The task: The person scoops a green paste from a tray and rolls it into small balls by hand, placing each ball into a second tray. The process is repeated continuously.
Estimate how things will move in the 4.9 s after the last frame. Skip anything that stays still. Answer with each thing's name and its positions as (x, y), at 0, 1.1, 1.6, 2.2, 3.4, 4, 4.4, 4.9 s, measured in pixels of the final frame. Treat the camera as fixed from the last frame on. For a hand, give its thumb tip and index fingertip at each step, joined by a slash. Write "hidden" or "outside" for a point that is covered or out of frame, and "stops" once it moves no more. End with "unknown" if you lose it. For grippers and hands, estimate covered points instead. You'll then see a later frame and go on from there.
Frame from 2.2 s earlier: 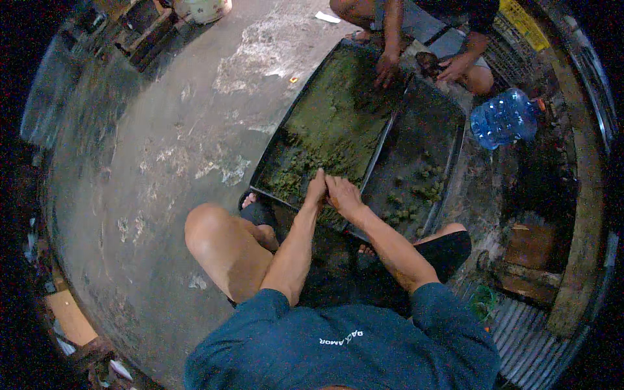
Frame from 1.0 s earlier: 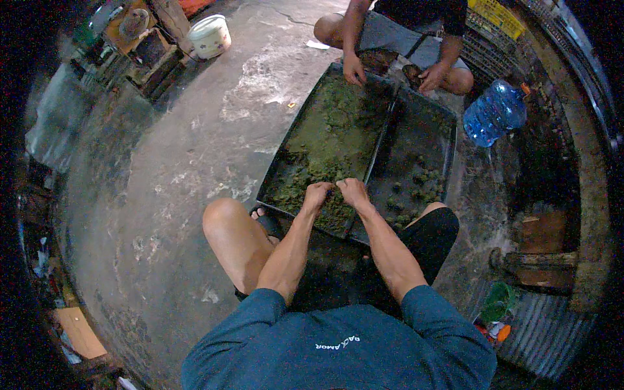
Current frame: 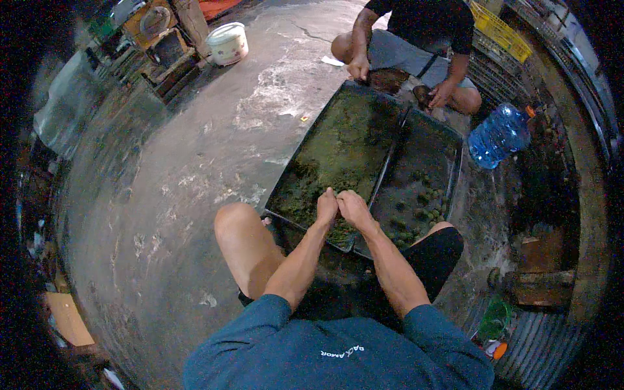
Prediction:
green paste ball: hidden hidden hidden hidden (345, 194) (354, 197) (334, 197) (365, 194)
left hand: (329, 186)/(332, 197) (333, 181)/(337, 196) (345, 189)/(344, 202) (335, 182)/(337, 195) (326, 181)/(332, 190) (324, 181)/(333, 187) (322, 183)/(337, 186) (319, 184)/(325, 196)
right hand: (337, 199)/(338, 199) (360, 183)/(359, 190) (346, 201)/(349, 198) (359, 182)/(358, 193) (352, 184)/(351, 190) (358, 181)/(353, 185) (342, 197)/(341, 182) (369, 178)/(363, 186)

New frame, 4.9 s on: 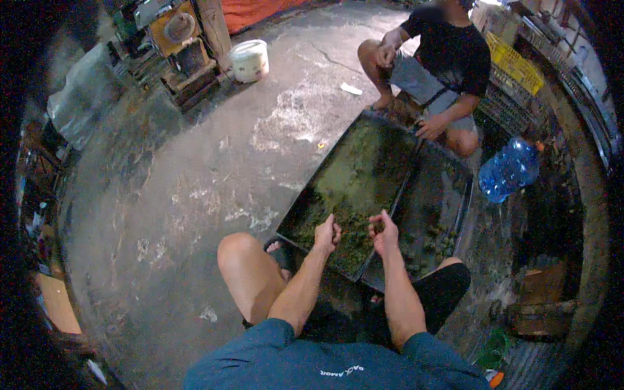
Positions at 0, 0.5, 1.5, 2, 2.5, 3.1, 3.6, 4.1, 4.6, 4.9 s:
left hand: (333, 214)/(338, 226) (328, 213)/(337, 222) (289, 231)/(292, 230) (307, 235)/(310, 236) (345, 220)/(352, 230) (343, 221)/(340, 235) (350, 233)/(347, 236) (346, 233)/(344, 239) (348, 224)/(349, 234) (348, 226)/(346, 231)
right hand: (383, 212)/(377, 219) (384, 219)/(378, 226) (316, 246)/(306, 238) (349, 275)/(346, 274) (351, 243)/(352, 225) (354, 232)/(364, 230) (357, 235)/(366, 234) (357, 231)/(363, 233) (362, 223)/(364, 229) (362, 223)/(364, 228)

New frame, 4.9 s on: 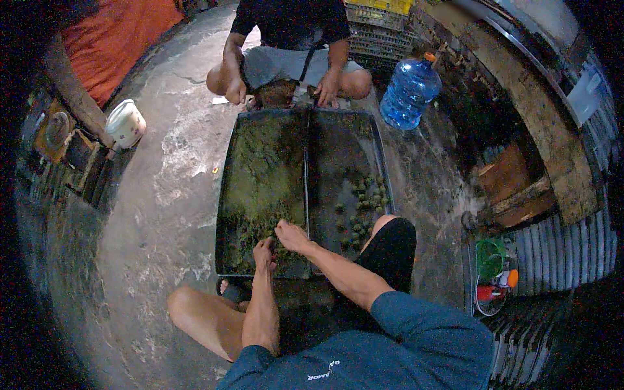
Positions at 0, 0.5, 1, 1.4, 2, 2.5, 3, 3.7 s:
left hand: (268, 237)/(270, 241) (261, 237)/(266, 242) (263, 228)/(270, 229) (251, 231)/(263, 241) (245, 229)/(258, 240) (248, 232)/(258, 243) (242, 230)/(254, 237) (247, 230)/(258, 241)
right hand: (276, 228)/(283, 231) (272, 229)/(279, 229) (269, 241)/(268, 236) (276, 221)/(284, 229) (287, 214)/(289, 220) (282, 228)/(288, 230) (286, 206)/(283, 216) (281, 213)/(284, 226)

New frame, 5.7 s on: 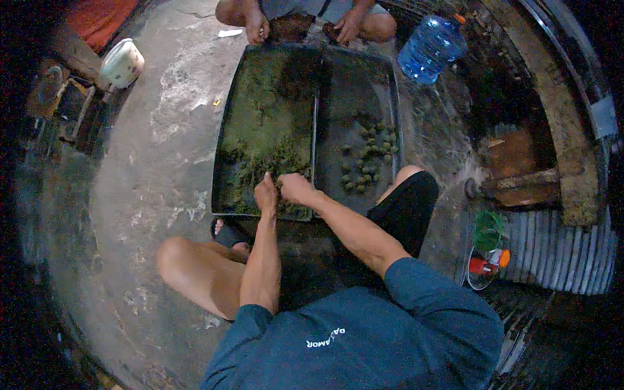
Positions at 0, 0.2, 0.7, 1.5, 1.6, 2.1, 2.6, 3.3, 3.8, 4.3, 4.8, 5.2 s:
left hand: (266, 172)/(271, 187) (261, 179)/(264, 189) (264, 169)/(270, 175) (263, 172)/(271, 182) (261, 170)/(269, 183) (253, 170)/(264, 181) (255, 170)/(267, 176) (253, 167)/(262, 180) (258, 183)/(272, 190) (267, 186)/(270, 187) (252, 185)/(256, 184) (267, 194)/(267, 198)
right hand: (281, 188)/(278, 183) (282, 177)/(285, 179) (278, 185)/(273, 173) (283, 169)/(293, 173) (284, 165)/(294, 172) (282, 162)/(291, 172) (295, 150)/(295, 165) (287, 150)/(290, 162) (305, 171)/(309, 185) (309, 179)/(310, 176) (303, 207)/(304, 206) (296, 200)/(293, 194)

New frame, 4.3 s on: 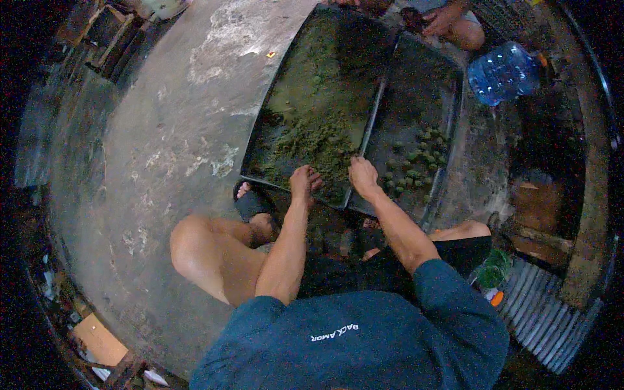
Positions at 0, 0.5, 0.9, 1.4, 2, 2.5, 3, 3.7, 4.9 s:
left hand: (308, 165)/(311, 165) (293, 161)/(297, 160) (306, 172)/(303, 175) (324, 150)/(326, 166) (324, 155)/(325, 161) (322, 155)/(320, 159) (323, 155)/(323, 160) (321, 152)/(325, 160) (312, 141)/(322, 143)
right hand: (353, 169)/(355, 166) (338, 195)/(338, 194) (334, 187)/(332, 179) (333, 176)/(335, 170) (333, 162)/(344, 158) (329, 160)/(339, 158) (329, 158)/(333, 158) (339, 154)/(342, 154) (345, 141)/(342, 144)

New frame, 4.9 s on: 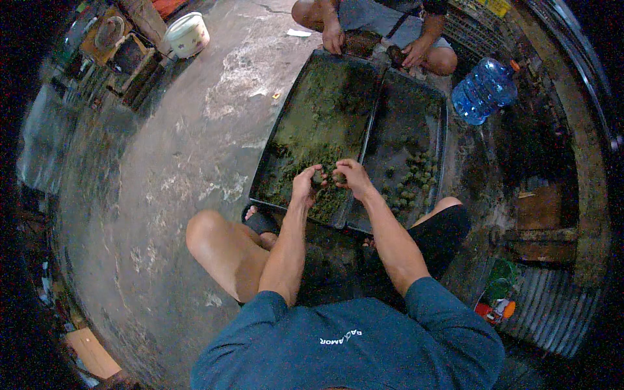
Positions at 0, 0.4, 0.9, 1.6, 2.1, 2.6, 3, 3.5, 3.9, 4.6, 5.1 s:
green paste ball: (338, 176) hidden hidden (324, 180) (339, 170) (338, 177) hidden hidden hidden hidden hidden
left hand: (312, 163)/(320, 165) (305, 165)/(313, 176) (305, 168)/(311, 181) (308, 165)/(320, 173) (304, 168)/(313, 177) (298, 168)/(308, 173) (301, 166)/(310, 173) (328, 182)/(345, 189) (303, 188)/(307, 188) (266, 194)/(271, 193) (255, 196)/(259, 193)
right hand: (339, 161)/(337, 165) (344, 162)/(345, 173) (347, 160)/(346, 174) (328, 169)/(328, 168) (335, 171)/(335, 162) (341, 157)/(335, 166) (341, 160)/(339, 171) (366, 180)/(365, 191) (339, 195)/(339, 185) (284, 172)/(282, 162) (271, 202)/(265, 199)

